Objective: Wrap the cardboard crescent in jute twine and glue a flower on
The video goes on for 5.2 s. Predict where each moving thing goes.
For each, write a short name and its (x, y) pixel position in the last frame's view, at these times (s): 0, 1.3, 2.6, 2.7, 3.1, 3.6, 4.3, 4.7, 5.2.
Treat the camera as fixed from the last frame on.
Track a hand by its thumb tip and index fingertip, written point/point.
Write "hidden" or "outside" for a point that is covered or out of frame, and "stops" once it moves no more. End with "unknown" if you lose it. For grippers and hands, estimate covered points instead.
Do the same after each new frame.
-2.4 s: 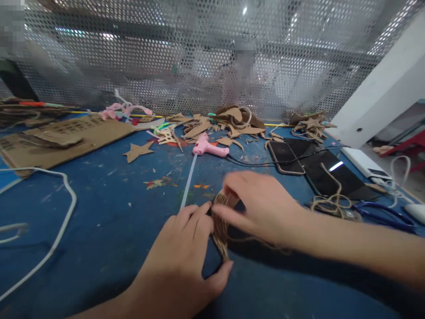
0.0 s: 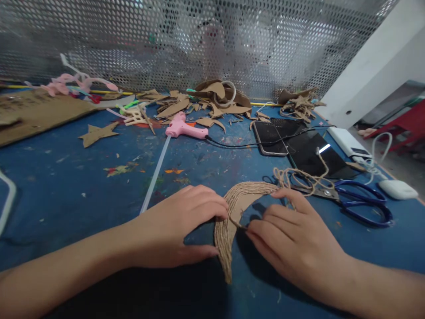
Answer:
twine-covered cardboard crescent: (232, 208) (236, 207) (237, 204) (235, 205) (235, 202) (234, 206) (216, 202) (223, 198) (225, 196)
loose length of jute twine: (292, 181) (288, 186) (293, 187) (293, 186) (298, 185) (274, 229) (263, 223) (263, 223) (305, 192)
left hand: (217, 249)/(230, 223) (229, 251)/(236, 225) (230, 254)/(235, 215) (236, 262)/(231, 212) (224, 241)/(231, 211) (219, 234)/(228, 205) (205, 217)/(211, 196) (204, 215)/(210, 200) (202, 213)/(209, 199)
right hand: (257, 227)/(253, 237) (245, 244)/(242, 255) (251, 251)/(247, 259) (249, 248)/(245, 253) (239, 237)/(240, 241) (243, 210)/(233, 208) (220, 201)/(218, 200) (229, 206)/(229, 201) (235, 218)/(235, 216)

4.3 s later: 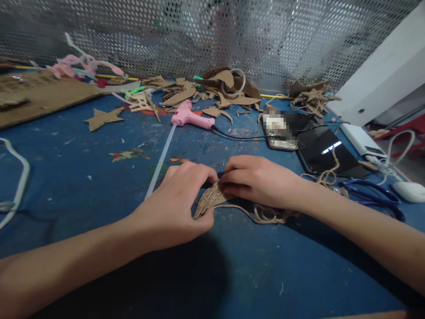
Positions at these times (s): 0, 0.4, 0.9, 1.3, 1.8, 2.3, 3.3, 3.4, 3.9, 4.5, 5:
twine-covered cardboard crescent: (220, 192) (228, 188) (230, 186) (229, 185) (231, 183) (229, 184) (222, 188) (223, 188) (222, 187) (224, 186) (233, 191)
loose length of jute twine: (268, 215) (268, 215) (316, 186) (316, 186) (316, 185) (311, 183) (311, 181) (312, 181) (310, 179) (313, 177) (313, 192)
left hand: (208, 206)/(215, 186) (208, 204)/(214, 189) (205, 201)/(213, 188) (209, 199)/(213, 185) (210, 197)/(211, 183) (209, 201)/(210, 186) (209, 200)/(212, 189) (210, 202)/(214, 194) (193, 219)/(215, 208) (205, 209)/(211, 207) (200, 221)/(208, 213)
right hand: (225, 191)/(223, 190) (234, 196)/(234, 192) (239, 209)/(239, 207) (236, 202)/(233, 205) (235, 204)/(227, 204) (232, 202)/(232, 205) (232, 191)/(232, 191) (232, 190)/(233, 192) (233, 190)/(233, 189) (232, 177)/(236, 183) (187, 127)/(191, 116)

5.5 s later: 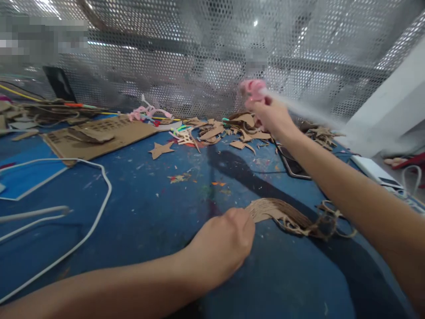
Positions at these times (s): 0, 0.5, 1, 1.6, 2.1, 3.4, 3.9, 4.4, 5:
pink hot glue gun: (249, 171) (325, 233) (326, 240) (315, 255) hidden (227, 145) stops
loose length of jute twine: (317, 226) (317, 226) (317, 226) (317, 226) (317, 226) (346, 211) stops
left hand: (248, 237)/(250, 229) (242, 241)/(253, 212) (249, 240)/(255, 213) (246, 238)/(255, 214) (250, 238)/(241, 232) (247, 205)/(249, 205) (249, 208)/(250, 207) (250, 209)/(248, 211) (244, 207)/(250, 209)

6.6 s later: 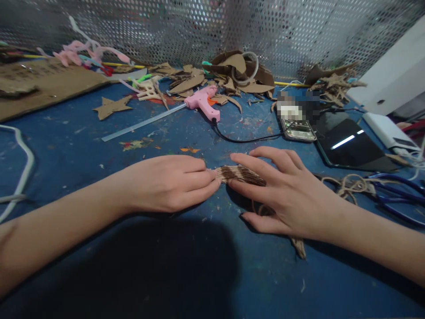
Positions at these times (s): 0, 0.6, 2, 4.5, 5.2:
twine-covered cardboard crescent: (249, 177) (255, 184) (250, 191) (241, 192) (236, 190)
pink hot glue gun: (202, 101) (202, 101) (202, 101) (352, 243) (287, 247)
loose length of jute twine: (347, 188) (367, 190) (257, 164) (265, 154) (265, 154)
left hand: (206, 185)/(222, 194) (208, 184)/(222, 185) (229, 191)/(221, 182) (229, 184)/(225, 184) (226, 184)/(224, 185)
right hand: (245, 215)/(230, 185) (253, 214)/(241, 178) (260, 170)/(251, 165) (321, 247)/(317, 249) (294, 222)/(303, 241)

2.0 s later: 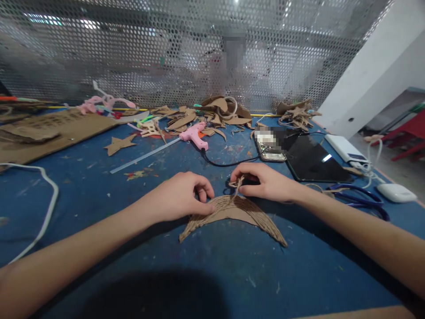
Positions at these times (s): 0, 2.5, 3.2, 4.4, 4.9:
twine-covered cardboard crescent: (233, 208) (225, 210) (222, 208) (229, 216) (229, 216)
pink hot glue gun: (194, 135) (304, 244) (258, 252) hidden (280, 185)
loose length of jute twine: (238, 185) (236, 175) stops
left hand: (215, 209)/(210, 203) (215, 203)/(213, 204) (213, 203)/(212, 205) (362, 218)/(357, 192) (346, 166)/(326, 174)
right hand: (240, 190)/(233, 186) (282, 248)/(284, 251) (260, 229)/(272, 245) unknown

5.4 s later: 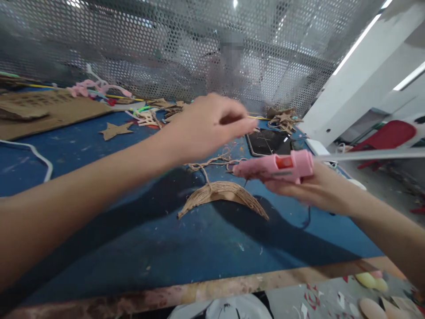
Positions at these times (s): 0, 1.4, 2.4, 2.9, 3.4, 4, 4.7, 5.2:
twine-covered cardboard crescent: (223, 191) (215, 187) (216, 186) (216, 185) (218, 185) (216, 190) (221, 185) (223, 187)
pink hot glue gun: (279, 167) (243, 224) (253, 219) (257, 209) (197, 167) (152, 135) stops
loose length of jute twine: (216, 164) (216, 164) (216, 164) (216, 164) (216, 164) (216, 164) (208, 174) (234, 153)
right hand: (263, 185)/(247, 177) (249, 206)/(256, 221) (263, 210)/(265, 224) (265, 208)/(271, 221) unknown

